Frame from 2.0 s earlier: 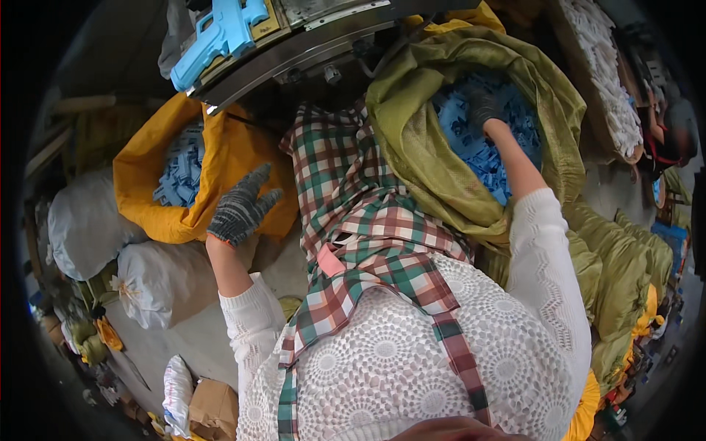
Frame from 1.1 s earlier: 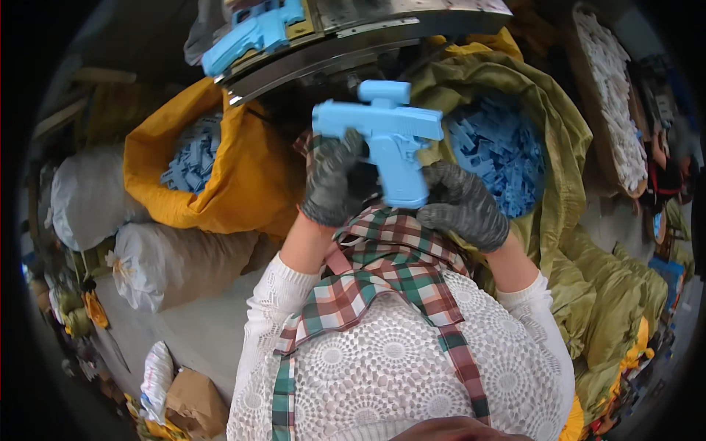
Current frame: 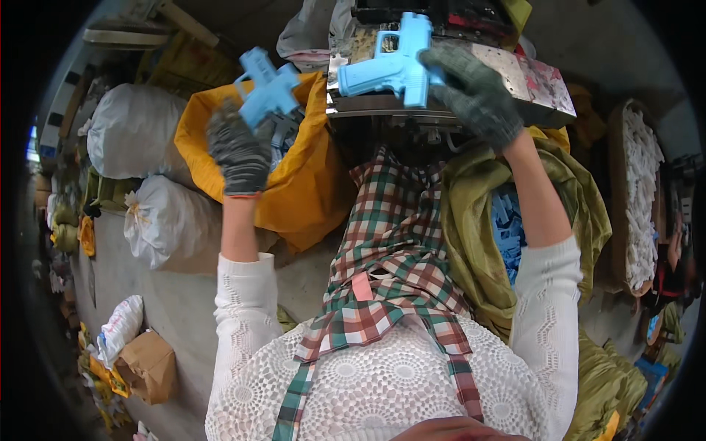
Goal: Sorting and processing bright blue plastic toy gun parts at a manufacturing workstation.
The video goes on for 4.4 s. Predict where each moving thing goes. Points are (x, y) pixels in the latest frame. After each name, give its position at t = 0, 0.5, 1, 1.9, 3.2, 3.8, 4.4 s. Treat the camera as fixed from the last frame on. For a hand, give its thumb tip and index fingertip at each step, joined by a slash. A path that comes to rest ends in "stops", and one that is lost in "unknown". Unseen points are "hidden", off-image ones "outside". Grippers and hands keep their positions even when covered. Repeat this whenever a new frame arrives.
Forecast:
blue toy gun shell: (398, 66) (371, 58) (371, 58) (371, 58) hidden hidden hidden
blue toy gun shell: hidden hidden hidden (483, 159) (380, 63) stops
blue toy gun shell: hidden hidden hidden hidden hidden (541, 199) (471, 163)
left hand: (270, 117)/(236, 95) (313, 199)/(314, 167) (324, 210)/(326, 180) (366, 107)/(365, 86) (312, 190)/(314, 159) (372, 211)/(376, 176) (399, 161)/(395, 139)
right hand: (433, 91)/(426, 57) (527, 173)/(527, 162) (527, 215)/(529, 197) (494, 201)/(508, 164) (502, 199)/(506, 186) (552, 210)/(558, 197) (489, 202)/(499, 168)

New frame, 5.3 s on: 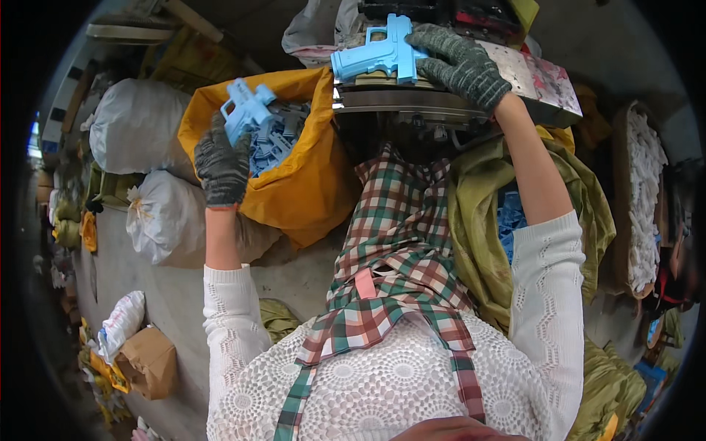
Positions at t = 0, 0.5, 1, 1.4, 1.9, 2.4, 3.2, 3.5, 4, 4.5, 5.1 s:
blue toy gun shell: hidden hidden (560, 190) (482, 198) (456, 206) (486, 139) (392, 51) stops
open green sack of blue parts: (524, 226) (524, 226) (524, 226) (524, 226) (524, 226) (524, 226) (524, 226) (520, 233) (540, 257) (532, 252) (514, 263)
left hand: (245, 139)/(221, 117) (322, 178)/(324, 151) (395, 223)/(403, 202) (459, 197)/(469, 188) (435, 175)/(439, 162) (368, 72)/(372, 33) (327, 164)/(315, 131) (414, 206)/(417, 169) (489, 208)/(477, 156) (479, 235)/(486, 232) (491, 245)/(512, 227)
right hand: (414, 66)/(407, 35) (522, 201)/(519, 190) (570, 198)/(577, 188) (481, 236)/(479, 222) (478, 230)/(483, 216) (496, 185)/(520, 146) (521, 171)/(542, 142) (582, 243)/(604, 230) (587, 333)/(589, 318) (581, 247)/(595, 223) (539, 238)/(534, 222)

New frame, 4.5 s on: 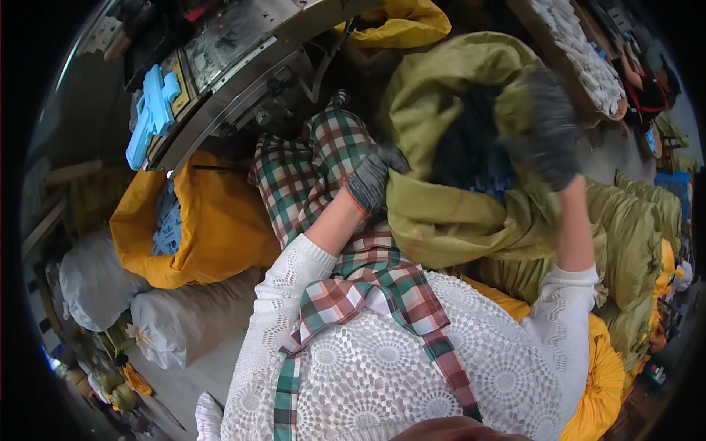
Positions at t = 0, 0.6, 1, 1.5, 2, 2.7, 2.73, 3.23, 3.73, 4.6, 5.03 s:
open green sack of blue parts: (471, 154) (462, 173) (471, 169) (452, 173) (459, 173) (437, 178) (435, 178) (435, 178) (449, 165) (462, 169) (463, 167)
left hand: (405, 169)/(413, 160) (421, 175)/(430, 143) (424, 133)/(430, 124) (402, 116)/(400, 114) (462, 129)/(466, 119) (482, 152)/(510, 135) (482, 153)/(506, 138) (478, 152)/(483, 145) (408, 241)/(428, 205) (427, 231)/(444, 228) (392, 220)/(391, 191)
right hand: (528, 114)/(528, 80) (475, 130)/(460, 116) (516, 125)/(516, 101) (503, 163)/(501, 150) (481, 130)/(471, 130) (491, 175)/(482, 159) (494, 174)/(485, 158) (497, 198)/(513, 190) (538, 176)/(529, 168) (530, 213)/(538, 213) (485, 246)/(475, 213)

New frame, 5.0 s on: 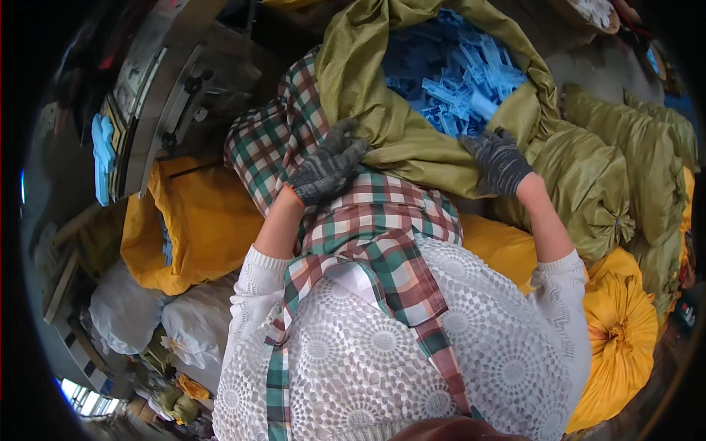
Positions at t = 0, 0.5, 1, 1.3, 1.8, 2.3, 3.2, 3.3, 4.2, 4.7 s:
open green sack of blue parts: (436, 88) (442, 65) (453, 85) (459, 79) (460, 81) (466, 92) stops
left hand: (368, 158)/(363, 129) (400, 75)/(396, 86) (394, 109)/(402, 103) (399, 125)/(411, 108) (395, 70)/(375, 65) (429, 96)/(441, 95) (395, 90)/(413, 73) (393, 88)/(411, 70) (394, 92)/(416, 77) (409, 54)/(407, 45)
right hand: (484, 170)/(465, 135) (512, 135)/(503, 109) (476, 178)/(467, 158) (422, 72)/(401, 56) (368, 53)/(363, 50) (474, 178)/(477, 138) (479, 180)/(481, 167) (480, 178)/(482, 166) (497, 182)/(500, 156) (535, 145)/(537, 135)

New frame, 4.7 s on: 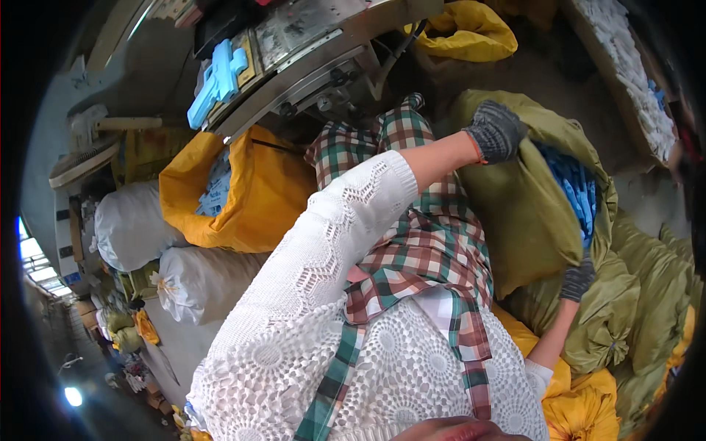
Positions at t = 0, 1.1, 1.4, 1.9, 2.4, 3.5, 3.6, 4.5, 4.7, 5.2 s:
open green sack of blue parts: (535, 193) (593, 193) (567, 193) (571, 164) (539, 173) (531, 182) (531, 182) (537, 178) (540, 174) (541, 181)
left hand: (511, 144)/(512, 135) (638, 113)/(652, 93) (565, 77)/(562, 60) (524, 87)/(530, 69) (472, 153)/(470, 143) (468, 111)/(469, 106) (467, 126)/(471, 121) (461, 119)/(451, 115) (470, 123)/(453, 109) (473, 132)/(457, 108)

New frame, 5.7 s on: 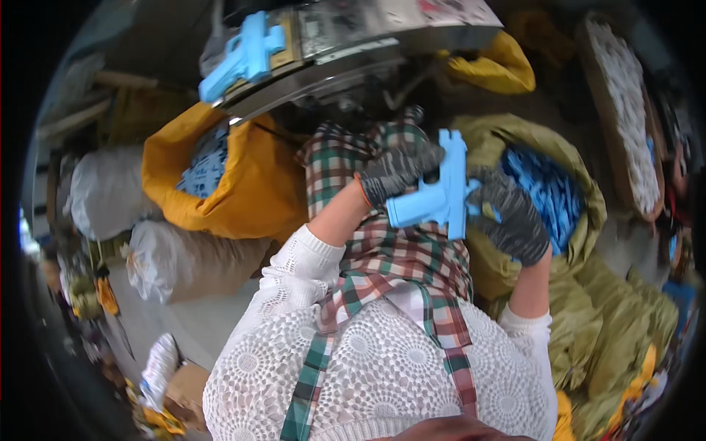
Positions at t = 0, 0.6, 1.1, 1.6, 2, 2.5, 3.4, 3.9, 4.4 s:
blue toy gun shell: (245, 55) (245, 55) (245, 55) (245, 55) (302, 44) (213, 150) hidden hidden hidden
blue toy gun shell: (441, 193) (392, 96) (398, 182) (414, 167) (412, 104) (308, 42) (267, 35) stops
blue toy gun shell: hidden hidden hidden hidden hidden hidden hidden (521, 156) (373, 165)
left hand: (435, 153)/(438, 162) (214, 90)/(183, 76) (360, 203)/(345, 181) (297, 171)/(277, 155) (297, 65)/(269, 33) (228, 179)/(196, 166) (327, 195)/(325, 168) (371, 193)/(365, 156) (354, 174)/(367, 154)
right hand: (473, 218)/(473, 189) (441, 135)/(441, 94) (417, 201)/(418, 178) (439, 193)/(440, 171) (448, 141)/(455, 105) (347, 49)/(330, 27) (532, 168)/(539, 150) (537, 171)/(538, 152) (419, 193)/(405, 170)

